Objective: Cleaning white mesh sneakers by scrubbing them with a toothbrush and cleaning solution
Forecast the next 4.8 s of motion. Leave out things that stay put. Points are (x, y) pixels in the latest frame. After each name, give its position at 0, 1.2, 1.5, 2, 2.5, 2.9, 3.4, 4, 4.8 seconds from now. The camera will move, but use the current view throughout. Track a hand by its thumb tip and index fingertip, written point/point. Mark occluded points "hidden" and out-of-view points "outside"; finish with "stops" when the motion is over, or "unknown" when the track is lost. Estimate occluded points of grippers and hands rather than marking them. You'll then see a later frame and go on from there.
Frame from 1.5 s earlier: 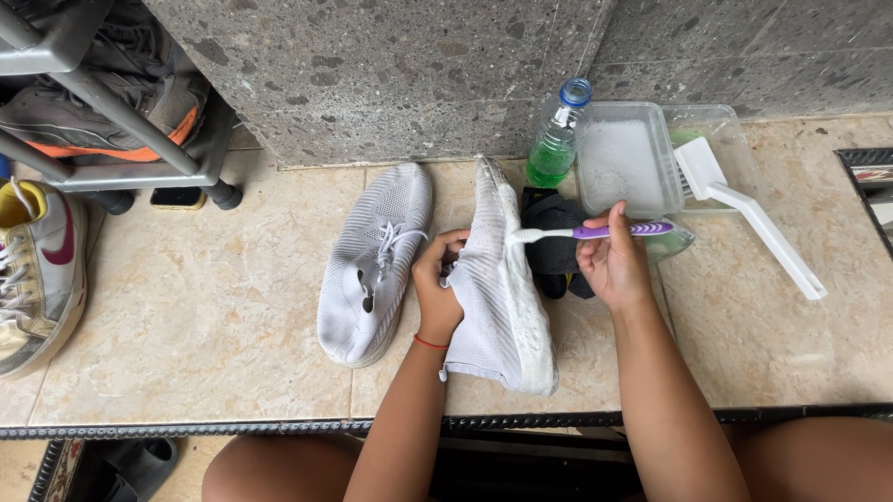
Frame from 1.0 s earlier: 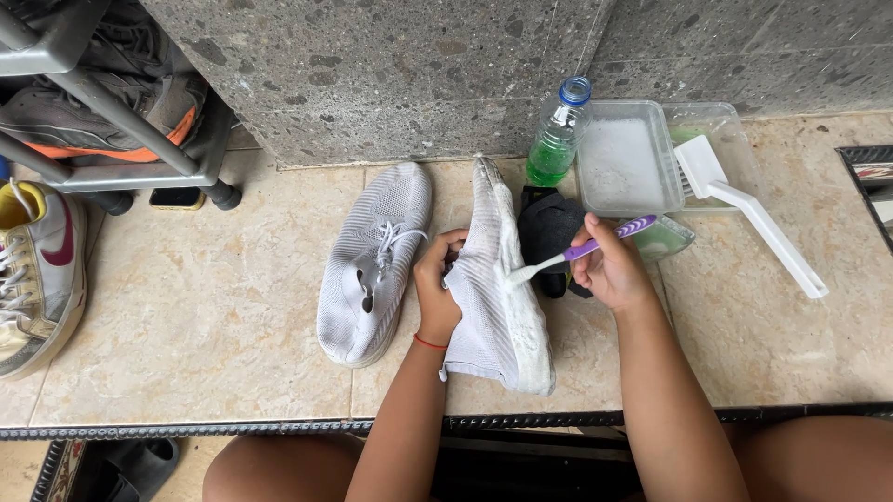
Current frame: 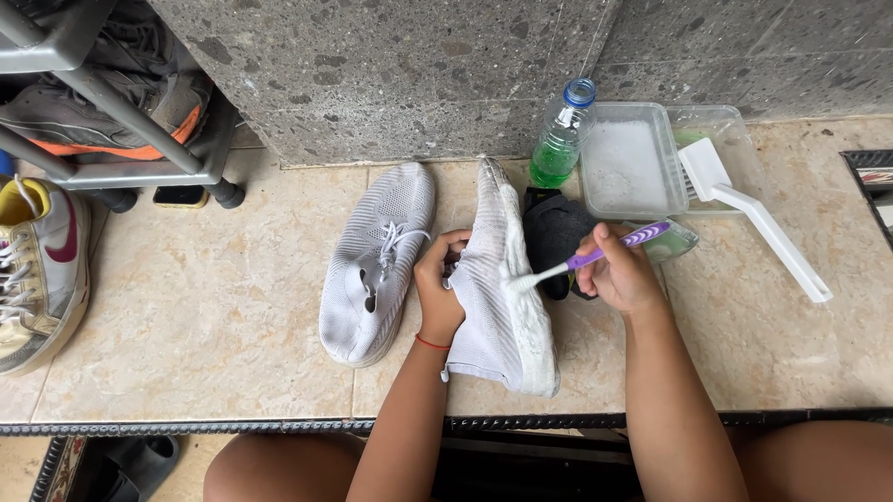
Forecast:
right hand: (598, 227)/(580, 256) (606, 242)/(588, 274) (595, 227)/(573, 261) (608, 220)/(584, 251) (608, 219)/(582, 244) (599, 230)/(580, 263) (614, 215)/(587, 247) (619, 211)/(591, 238) (609, 214)/(590, 253)

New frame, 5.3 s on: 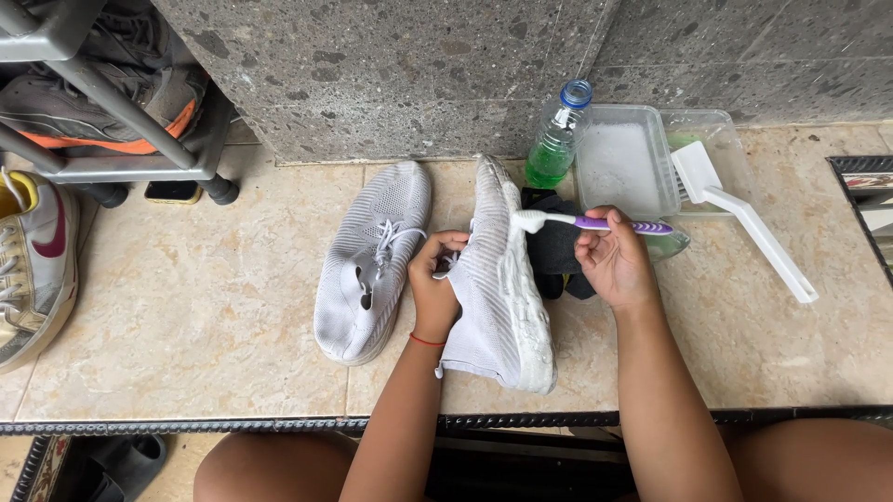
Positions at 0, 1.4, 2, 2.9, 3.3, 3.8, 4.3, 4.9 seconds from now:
purple and white toothbrush: (592, 223) (591, 224) (589, 240) (585, 242) (586, 231) (581, 241) (576, 245) (586, 226)
right hand: (614, 212)/(591, 214) (611, 211)/(595, 214) (609, 222)/(592, 230) (602, 226)/(588, 233) (606, 221)/(590, 222) (599, 225)/(583, 229) (591, 228)/(577, 234) (608, 215)/(589, 217)

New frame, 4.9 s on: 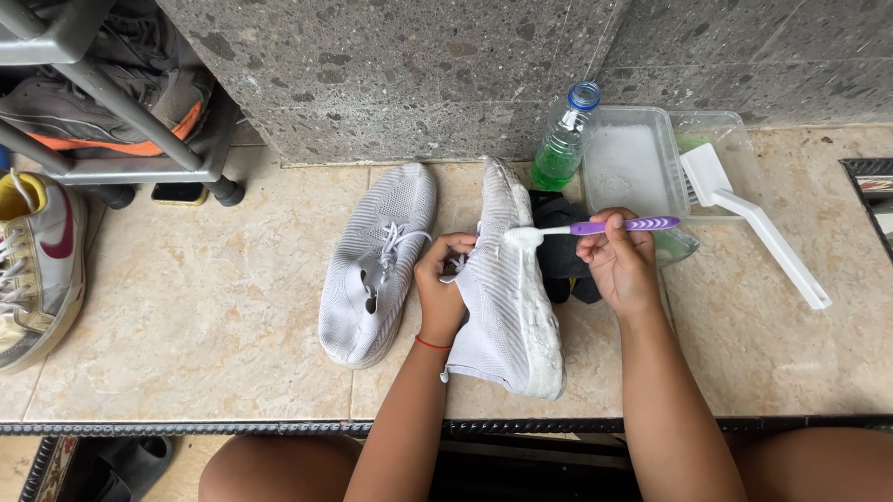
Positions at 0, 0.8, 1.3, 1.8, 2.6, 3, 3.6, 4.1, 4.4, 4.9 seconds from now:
purple and white toothbrush: (592, 229) (589, 240) (593, 238) (592, 240) (591, 257) (593, 229) (583, 245) (582, 257) (589, 238) (590, 229)
right hand: (614, 218)/(595, 219) (610, 223)/(591, 230) (614, 220)/(596, 230) (610, 218)/(593, 229) (594, 233)/(588, 252) (614, 218)/(600, 221) (600, 225)/(585, 234) (597, 234)/(582, 249) (611, 221)/(592, 230) (612, 217)/(592, 222)

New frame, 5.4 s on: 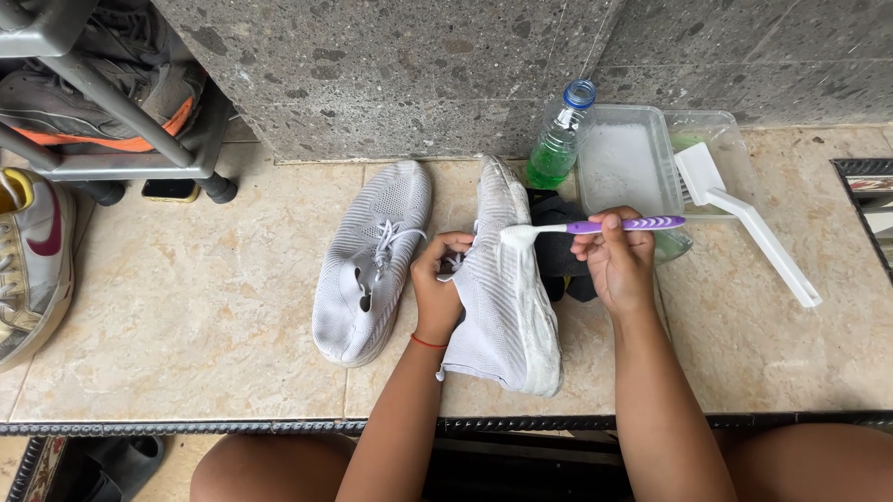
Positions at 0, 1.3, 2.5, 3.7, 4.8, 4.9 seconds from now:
purple and white toothbrush: (592, 227) (585, 238) (596, 236) (593, 236) (582, 254) (587, 262)
right hand: (611, 216)/(594, 220) (602, 222)/(585, 230) (617, 221)/(600, 227) (609, 217)/(597, 224) (600, 238)/(588, 245) (602, 241)/(589, 253)

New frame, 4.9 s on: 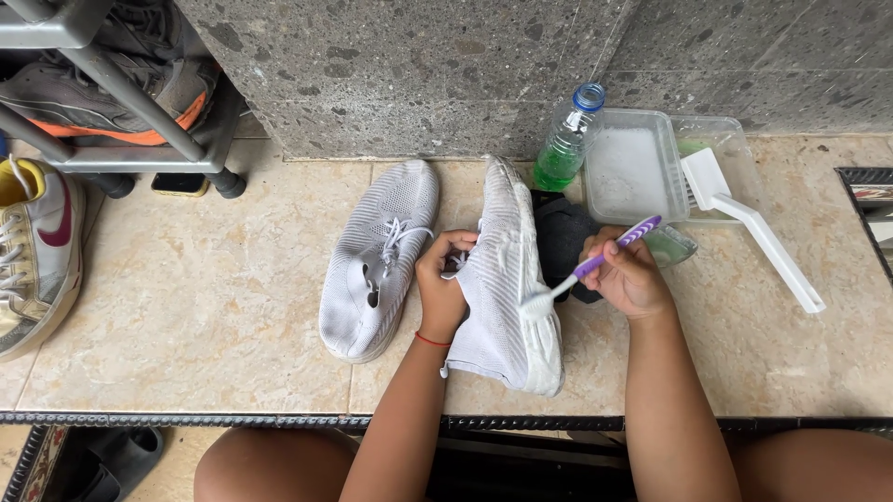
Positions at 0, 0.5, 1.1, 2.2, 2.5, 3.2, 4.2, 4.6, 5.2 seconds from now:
purple and white toothbrush: (592, 264) (584, 257) (602, 251) (591, 244) (670, 207) (671, 218) (752, 246) (722, 249) (719, 253)
right hand: (607, 242)/(594, 254) (597, 233)/(584, 246) (612, 226)/(599, 247) (608, 220)/(594, 232) (695, 206)/(693, 207) (678, 202)/(670, 216) (808, 238)/(774, 249) (763, 215)/(743, 243) (760, 234)/(744, 250)

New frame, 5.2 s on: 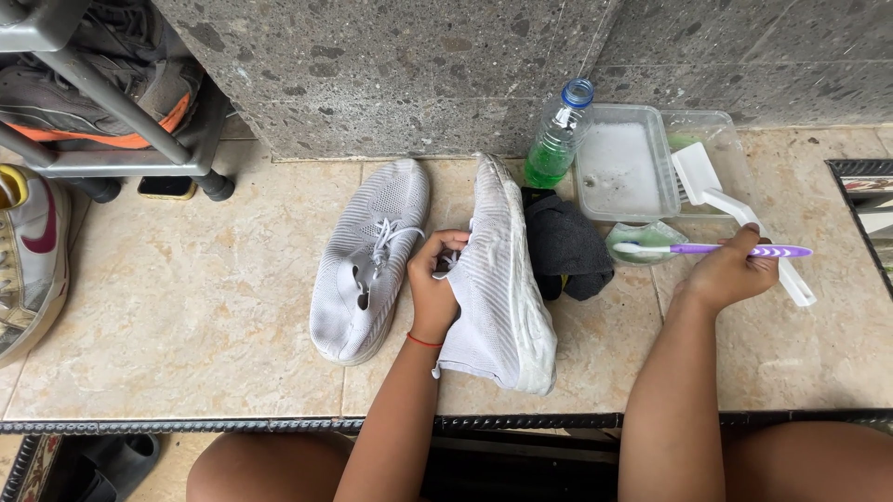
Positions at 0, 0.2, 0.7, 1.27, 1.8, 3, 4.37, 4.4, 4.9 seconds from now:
purple and white toothbrush: (712, 248) (721, 250) (616, 206) (590, 214) (594, 214) (599, 224) (598, 219) (597, 216) (601, 227)
white mesh sneaker: (497, 289) (495, 288) (496, 288) (496, 288) (496, 287) (501, 309) stops
left hand: (476, 251)/(469, 240) (475, 252)/(468, 240) (489, 251)/(478, 233) (486, 252)/(477, 234) (487, 253)/(480, 233) (497, 268)/(481, 251) stops
right hand: (752, 228)/(736, 245) (771, 233)/(745, 252) (665, 208)/(648, 207) (621, 213)/(642, 198) (625, 211)/(652, 207) (646, 206)/(656, 210) (651, 208)/(656, 210) (653, 206)/(658, 209) (657, 210)/(664, 214)

